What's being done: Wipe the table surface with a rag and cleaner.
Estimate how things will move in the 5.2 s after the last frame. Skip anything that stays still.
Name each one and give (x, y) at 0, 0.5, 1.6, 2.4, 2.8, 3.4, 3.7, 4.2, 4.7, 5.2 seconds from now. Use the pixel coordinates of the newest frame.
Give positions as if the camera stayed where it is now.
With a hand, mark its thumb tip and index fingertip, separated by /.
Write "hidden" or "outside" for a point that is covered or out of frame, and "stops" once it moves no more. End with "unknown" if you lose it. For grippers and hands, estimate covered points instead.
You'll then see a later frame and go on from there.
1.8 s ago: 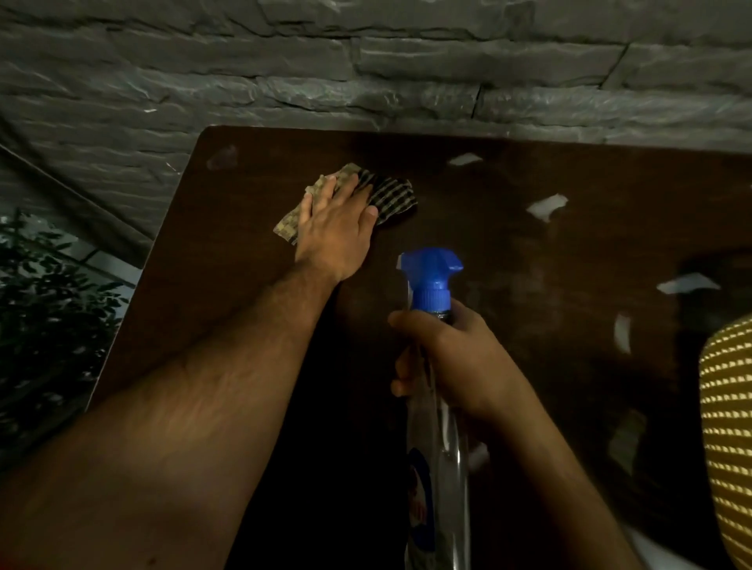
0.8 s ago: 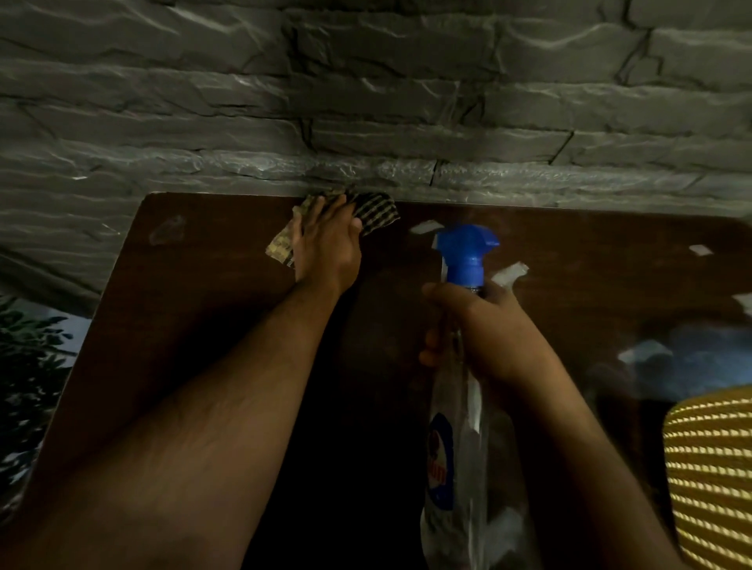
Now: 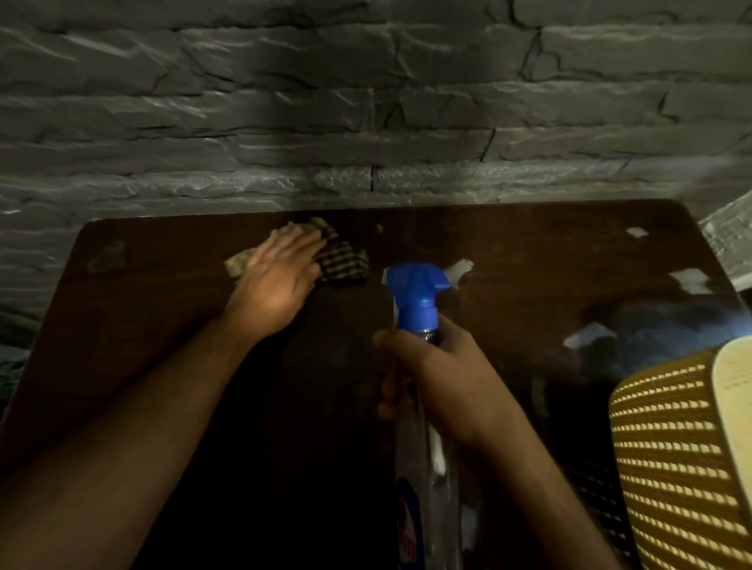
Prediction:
checkered rag: (303, 253) (315, 242) (336, 257) (330, 303) (335, 305) (302, 266) (316, 333) (291, 344) (280, 324) (316, 373)
clear spray bottle with blue nozzle: (424, 435) (410, 431) (413, 461) (406, 484) (403, 493) (418, 550) outside outside outside outside
left hand: (319, 265)/(323, 240) (335, 247)/(339, 223) (347, 264)/(360, 238) (348, 329)/(365, 296) (355, 332)/(371, 302) (315, 277)/(321, 251) (332, 344)/(347, 313) (306, 359)/(320, 325) (312, 341)/(314, 307) (345, 388)/(345, 350)
right hand: (372, 333)/(379, 317) (358, 335)/(366, 316) (355, 368)/(363, 353) (348, 391)/(357, 365) (344, 393)/(353, 372) (352, 433)/(365, 406) (345, 474)/(355, 451) (344, 508)/(355, 477) (354, 569)/(366, 540) outside

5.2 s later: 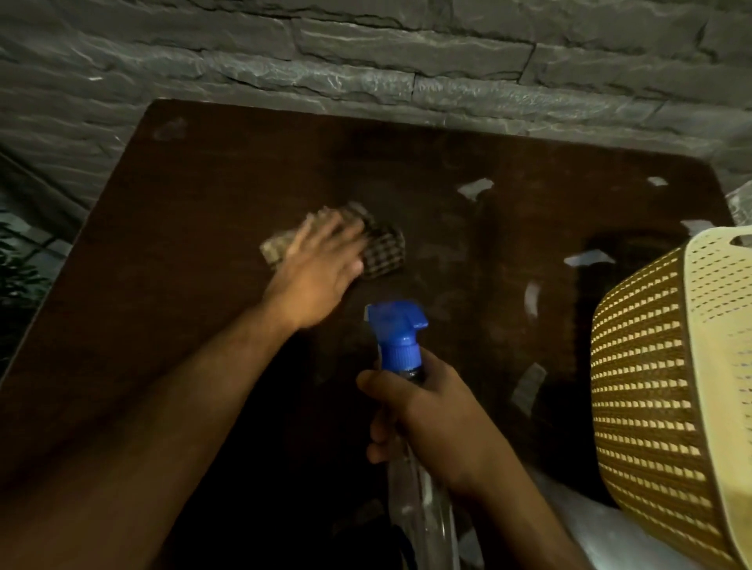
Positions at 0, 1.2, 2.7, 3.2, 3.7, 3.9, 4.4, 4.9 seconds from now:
checkered rag: (337, 243) (306, 265) (300, 287) (281, 286) (319, 351) (296, 431) (299, 442) (318, 361)
clear spray bottle with blue nozzle: (415, 470) (384, 516) outside outside outside outside outside outside
left hand: (361, 256)/(365, 233) (325, 277)/(338, 250) (331, 308)/(338, 277) (306, 294)/(310, 264) (347, 377)/(361, 341) (308, 456)/(331, 410) (314, 478)/(334, 428) (343, 379)/(353, 339)
right hand: (355, 376)/(369, 369) (328, 409)/(342, 397) (316, 509)/(329, 482) (328, 526)/(339, 487) (346, 541)/(354, 510) (358, 552)/(364, 516) outside/(381, 558) outside

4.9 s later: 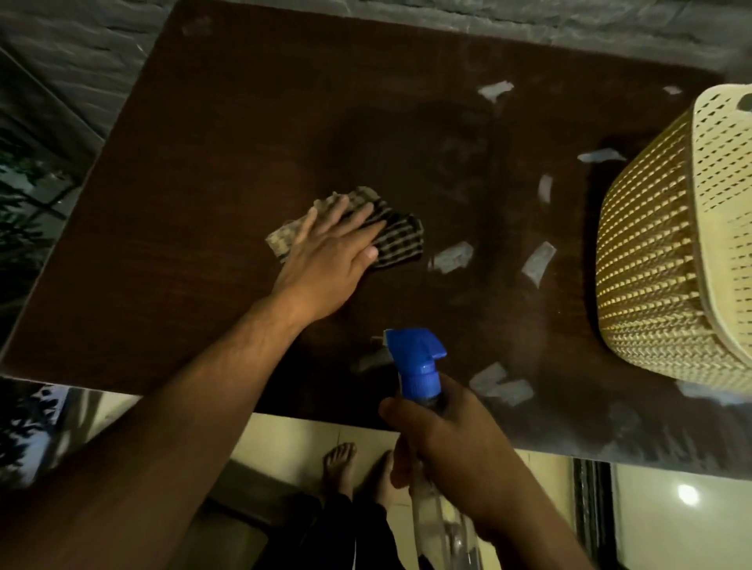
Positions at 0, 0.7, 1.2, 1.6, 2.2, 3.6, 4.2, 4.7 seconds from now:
checkered rag: (348, 230) (359, 273) (324, 334) (347, 379) (361, 370) (472, 392) (559, 362) (570, 360)
clear spray bottle with blue nozzle: (437, 494) (436, 555) (468, 563) outside outside outside outside outside
left hand: (371, 244)/(379, 215) (384, 289)/(396, 258) (340, 337)/(357, 303) (351, 400)/(372, 361) (395, 411)/(399, 361) (484, 334)/(483, 333) (555, 321)/(544, 313) (567, 332)/(538, 312)
right hand: (382, 413)/(388, 395) (373, 470)/(388, 443) (415, 469)/(426, 451) (413, 487)/(423, 465) (420, 481)/(423, 457) outside outside outside

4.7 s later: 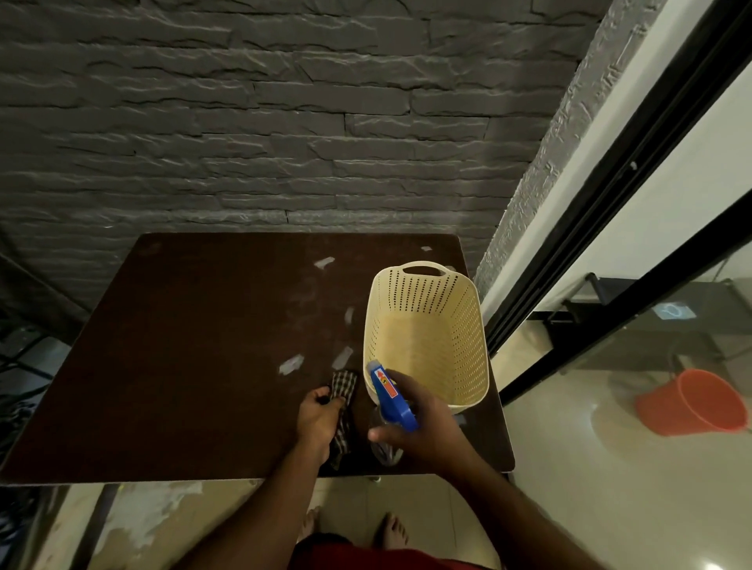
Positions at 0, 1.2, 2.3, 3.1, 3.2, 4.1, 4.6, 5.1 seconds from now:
checkered rag: (341, 414) hidden (345, 399) stops
cream perforated plastic basket: (425, 338) (422, 342) (350, 273) (224, 279) (217, 284) (133, 276) (140, 261) (148, 255)
left hand: (338, 398)/(329, 390) (386, 327)/(360, 313) (279, 272)/(287, 248) (141, 282)/(156, 256) (134, 287)/(149, 261) (51, 269)/(67, 254) (73, 260)/(84, 245) (87, 251)/(93, 237)
right hand: (368, 434)/(383, 369) (467, 362)/(482, 316) (404, 279)/(405, 244) (270, 287)/(271, 255) (263, 290)/(266, 257) (156, 279)/(172, 254) (159, 265)/(173, 239) (174, 257)/(186, 231)

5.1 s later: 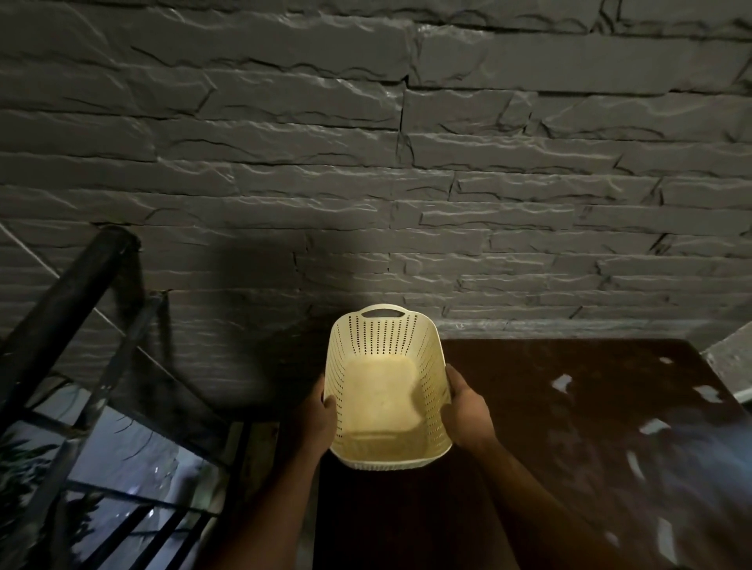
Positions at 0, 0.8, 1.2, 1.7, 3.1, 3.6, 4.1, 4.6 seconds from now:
left hand: (333, 395)/(327, 371) (338, 393)/(323, 368) (340, 403)/(318, 377) (438, 439)/(431, 400) outside outside/(683, 566) outside outside
right hand: (447, 405)/(444, 364) (445, 406)/(450, 359) (436, 413)/(459, 369) (484, 453)/(502, 401) outside outside outside outside

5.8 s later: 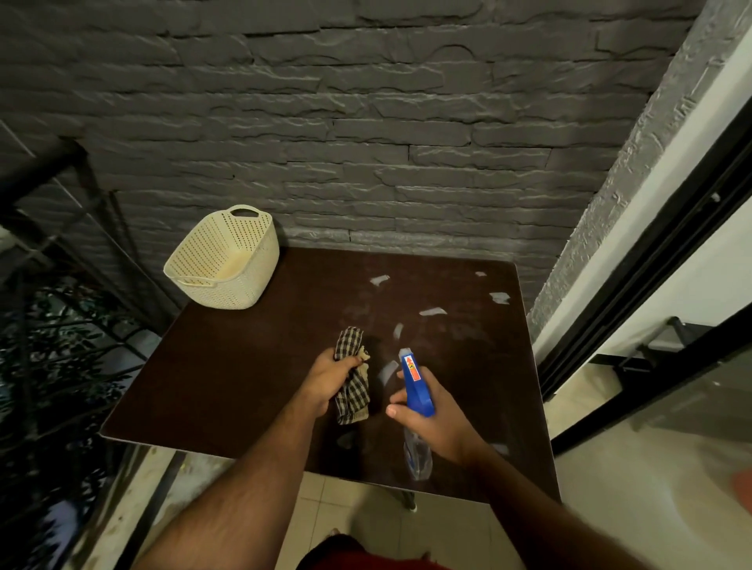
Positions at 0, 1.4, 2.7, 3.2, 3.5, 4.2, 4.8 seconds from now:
checkered rag: (351, 375) (322, 266) (376, 269) (362, 261) (358, 269) (373, 280) (367, 260)
clear spray bottle with blue nozzle: (416, 423) (374, 321) (395, 306) (398, 323) (401, 314) (402, 316) (403, 328)
left hand: (358, 357)/(354, 354) (323, 251)/(321, 256) (387, 264)/(384, 267) (375, 250)/(372, 253) (370, 260)/(368, 262) (384, 275)/(384, 277) (379, 257)/(376, 257)
right hand: (388, 409)/(396, 384) (355, 262)/(363, 263) (376, 255)/(379, 260) (373, 275)/(379, 279) (379, 268)/(383, 272) (381, 269)/(385, 272) (382, 274)/(388, 279)

